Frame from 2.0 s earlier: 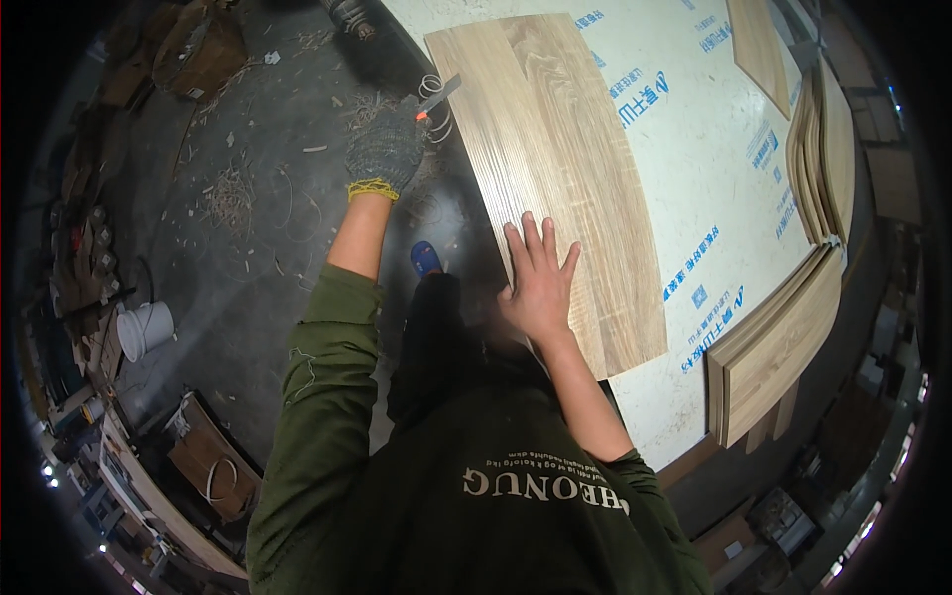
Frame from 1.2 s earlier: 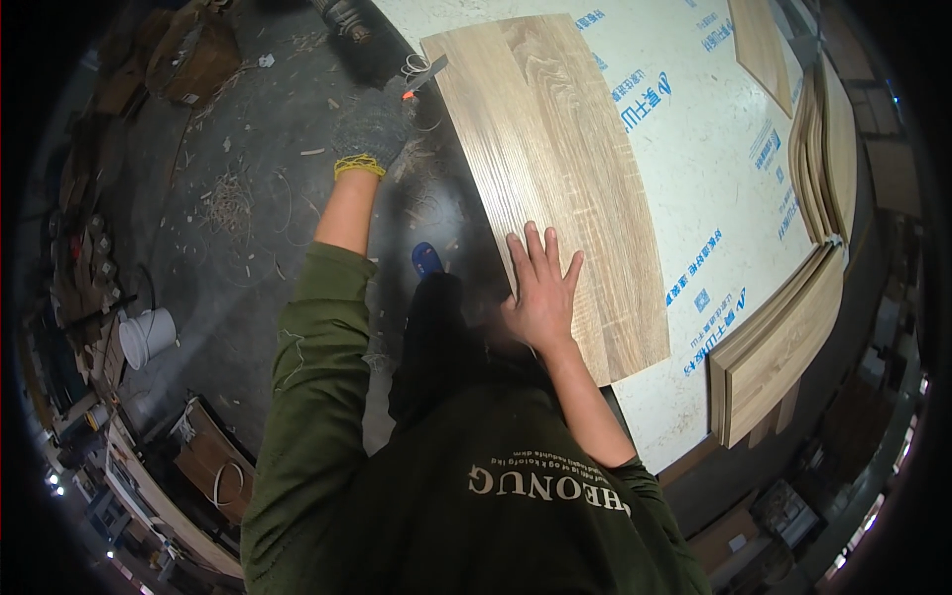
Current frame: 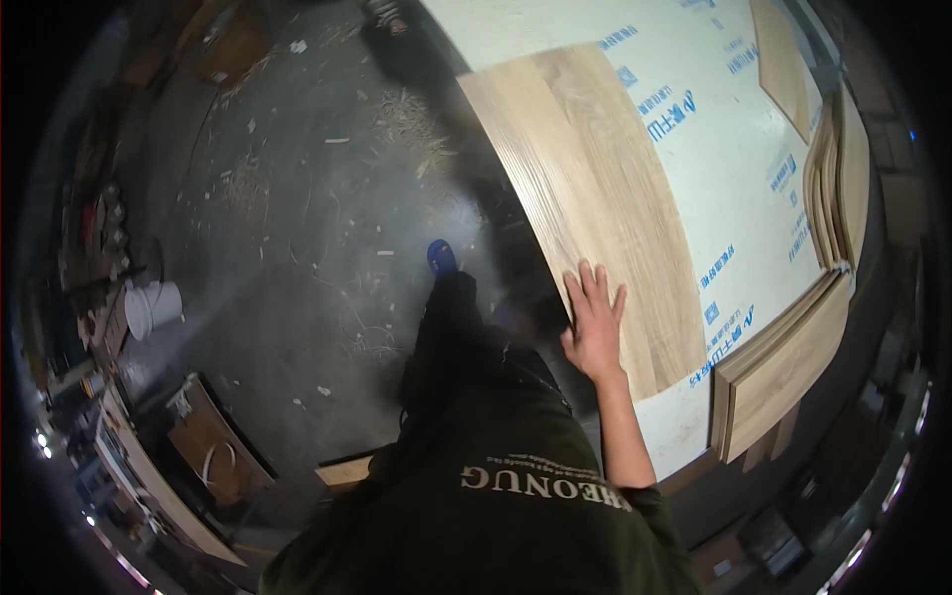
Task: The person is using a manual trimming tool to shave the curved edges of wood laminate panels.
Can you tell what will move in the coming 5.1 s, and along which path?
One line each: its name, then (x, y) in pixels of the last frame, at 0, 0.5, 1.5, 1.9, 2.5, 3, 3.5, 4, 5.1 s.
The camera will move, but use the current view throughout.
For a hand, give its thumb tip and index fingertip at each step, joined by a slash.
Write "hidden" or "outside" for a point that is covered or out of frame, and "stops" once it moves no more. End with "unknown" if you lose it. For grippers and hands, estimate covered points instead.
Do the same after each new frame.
wood laminate panel with a rounded corner: (602, 216) (601, 223) (600, 218) (591, 215) (596, 218) (596, 232) (598, 227) (602, 216) (605, 235)
orange utility knife: hidden hidden (427, 188) (450, 234) (488, 311) (522, 378) (388, 191) hidden (530, 403)
left hand: (393, 440)/(389, 439) (489, 240)/(505, 204) (445, 137)/(448, 116) (462, 134)/(459, 108) (463, 132)/(462, 111) (595, 354)/(583, 364) (444, 117)/(443, 91) (491, 143)/(499, 127) (576, 400)/(579, 391)
right hand: (572, 331)/(566, 274) (637, 271)/(664, 238) (641, 275)/(668, 242) (641, 276)/(668, 242) (638, 272)/(666, 240) (628, 253)/(660, 226) (675, 340)/(699, 310) (663, 316)/(690, 288) (659, 306)/(691, 282)

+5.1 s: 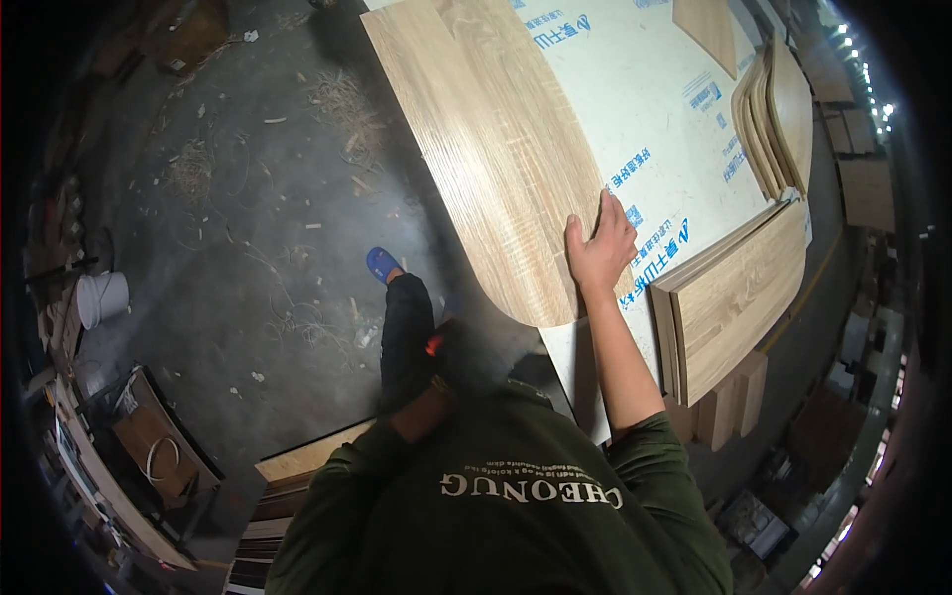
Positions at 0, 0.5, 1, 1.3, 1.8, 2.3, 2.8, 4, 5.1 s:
wood laminate panel with a rounded corner: (503, 149) (524, 149) (537, 152) (532, 142) (517, 119) (489, 109) (491, 108) (511, 92) (525, 115)
orange utility knife: (436, 342) (409, 328) (380, 312) (347, 234) hidden hidden hidden (386, 310) (363, 258)
left hand: (489, 338)/(492, 327) (439, 198)/(445, 171) (454, 322)/(464, 298) (421, 199)/(437, 173) (397, 239)/(390, 213) (373, 183)/(380, 155) (370, 175)/(377, 149) (370, 273)/(376, 257) (426, 214)/(440, 184)
right hand: (574, 222)/(608, 193) (552, 268)/(593, 241) (532, 298)/(562, 250) (522, 285)/(555, 236) (483, 269)/(522, 214) (482, 281)/(484, 190) (482, 282)/(485, 193) (420, 202)/(442, 130) (525, 202)/(519, 152)

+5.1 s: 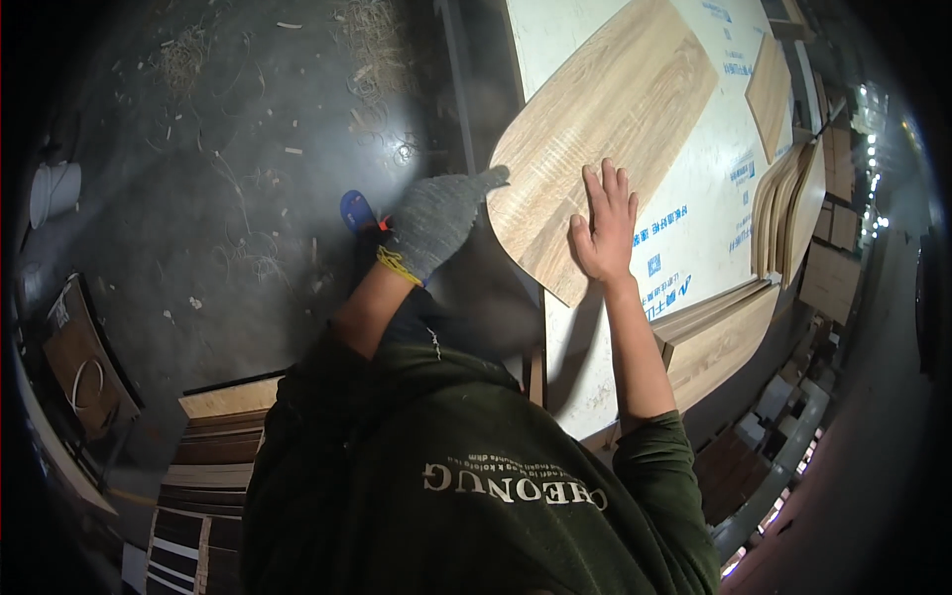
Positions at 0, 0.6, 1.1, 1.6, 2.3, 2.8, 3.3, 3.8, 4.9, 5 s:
wood laminate panel with a rounded corner: (607, 137) (608, 129) (596, 110) (582, 92) hidden hidden (592, 81) (599, 70) (646, 180) (648, 183)
orange utility knife: (387, 223) hidden hidden hidden (370, 270) (420, 282) (389, 296) (283, 304) (289, 114) (285, 113)
left hand: (474, 197)/(501, 171) (469, 174)/(476, 150) (443, 88)/(465, 71) (378, 109)/(382, 85) (444, 231)/(416, 211) (503, 290)/(525, 274) (487, 299)/(512, 279) (293, 202)/(292, 178) (358, 65)/(363, 71) (351, 64)/(352, 75)
right hand: (572, 218)/(585, 168) (570, 224)/(601, 184) (531, 245)/(568, 160) (507, 203)/(546, 128) unknown

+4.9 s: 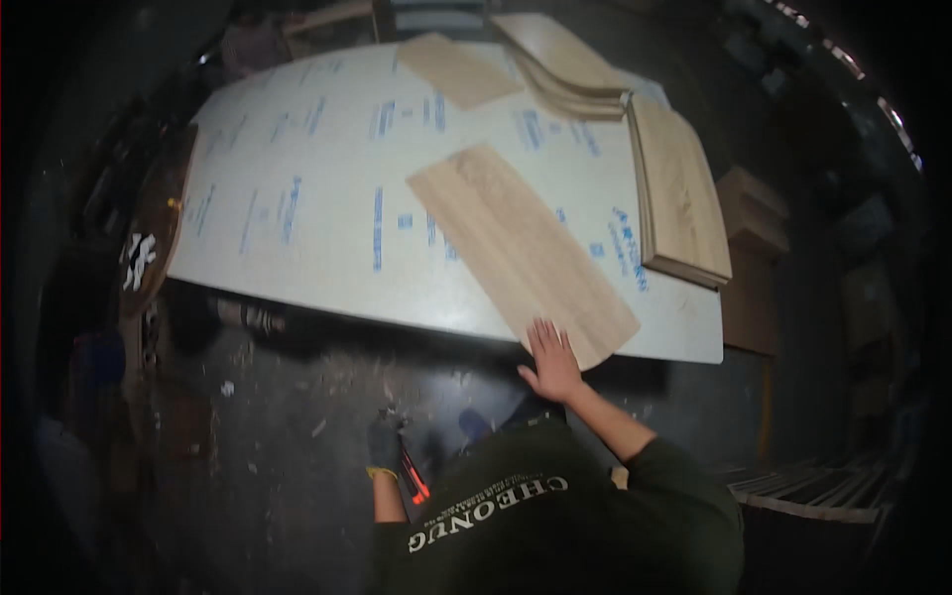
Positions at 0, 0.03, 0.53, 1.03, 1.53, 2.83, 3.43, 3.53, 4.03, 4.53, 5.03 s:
wood laminate panel with a rounded corner: (524, 250) (526, 248) (519, 261) (517, 264) (516, 273) (529, 263) (610, 209) (626, 224) (626, 270) (610, 299) (503, 275)
orange utility knife: (409, 469) (408, 471) (415, 493) (407, 470) (407, 470) (413, 457) (430, 405) (434, 382) (475, 338) (481, 361) (448, 398)
left hand: (395, 417)/(399, 415) (394, 422)/(400, 423) (406, 447)/(407, 441) (406, 421)/(405, 416) (411, 413)/(409, 409) (420, 424)/(423, 419) (431, 339)/(430, 325) (429, 308)/(428, 293) (479, 253)/(480, 238) (481, 275)/(491, 273) (438, 328)/(433, 314)
right hand: (522, 375)/(532, 334) (514, 367)/(525, 325) (473, 350)/(483, 300) (548, 383)/(579, 347) (550, 378)/(542, 378) (560, 363)/(548, 329) (699, 290)/(719, 277) (725, 292)/(754, 284) (675, 351)/(699, 306) (652, 394)/(664, 377) (500, 396)/(484, 383)

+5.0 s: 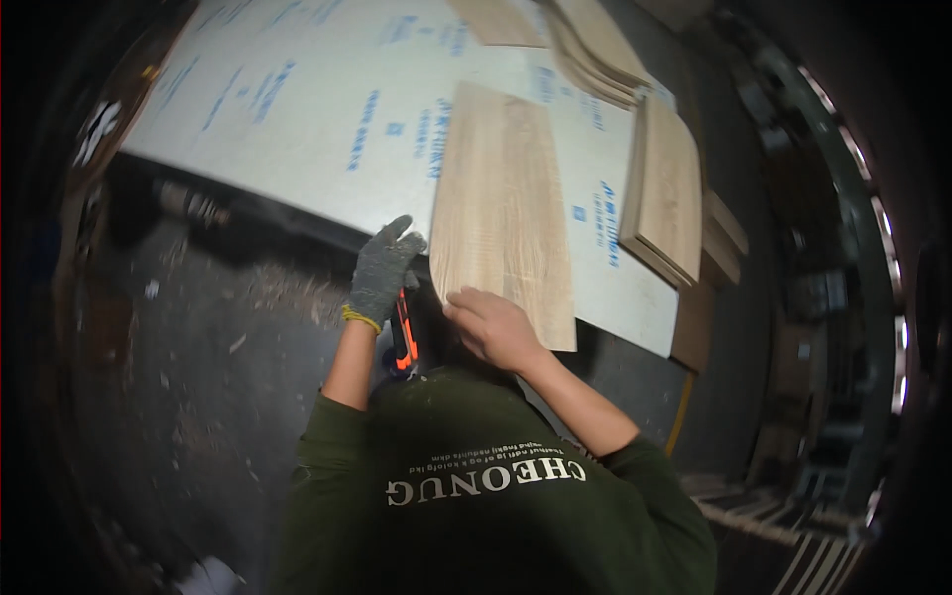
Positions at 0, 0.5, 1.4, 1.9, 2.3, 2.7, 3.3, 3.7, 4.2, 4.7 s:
wood laminate panel with a rounded corner: (501, 205) (487, 200) (483, 201) (484, 208) (482, 207) (481, 207) hidden hidden hidden hidden
orange utility knife: (405, 324) (359, 408) (392, 378) (418, 314) (397, 369) (406, 372) (415, 334) (419, 332) (417, 330) hidden
left hand: (413, 244)/(409, 228) (303, 365)/(319, 356) (395, 313)/(394, 314) (418, 339)/(417, 330) (422, 323)/(422, 330) (423, 334)/(420, 344) (431, 330)/(422, 341) (423, 341)/(427, 330) (418, 342)/(426, 330) (402, 315)/(393, 304)
right hand: (464, 333)/(452, 315) (441, 326)/(431, 310) (469, 282)/(473, 259) (484, 252)/(493, 223) stops

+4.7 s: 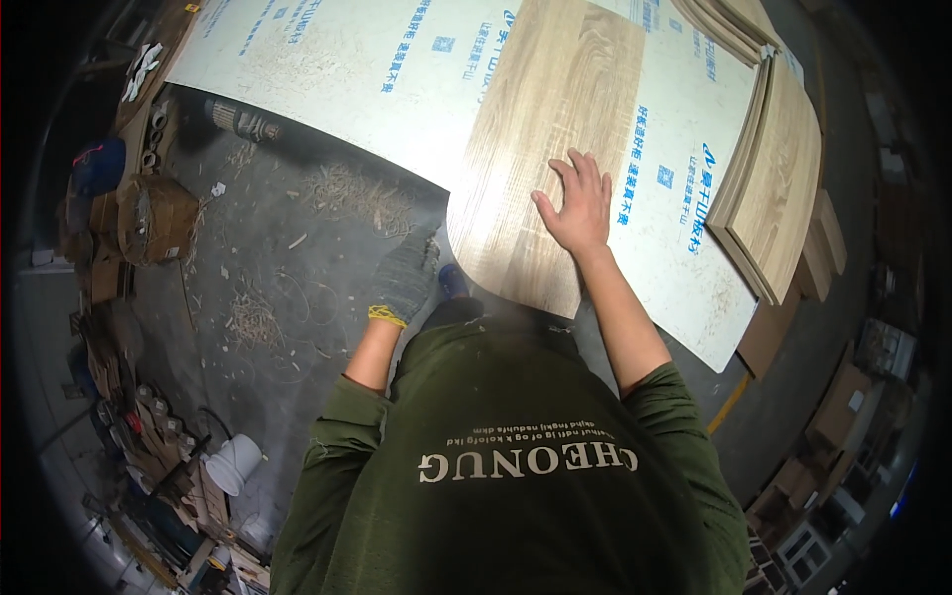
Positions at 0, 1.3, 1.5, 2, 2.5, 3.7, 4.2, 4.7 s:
wood laminate panel with a rounded corner: hidden (551, 145) (553, 143) (556, 142) (565, 137) (564, 135) stops
orange utility knife: hidden (389, 346) (383, 341) (385, 341) (381, 337) (385, 315) (381, 309) (385, 303)
left hand: (435, 250)/(430, 235) (410, 276)/(407, 243) (406, 274)/(404, 241) (402, 270)/(398, 237) (381, 270)/(379, 240) (369, 268)/(381, 270) (361, 267)/(372, 269) (369, 256)/(380, 258)

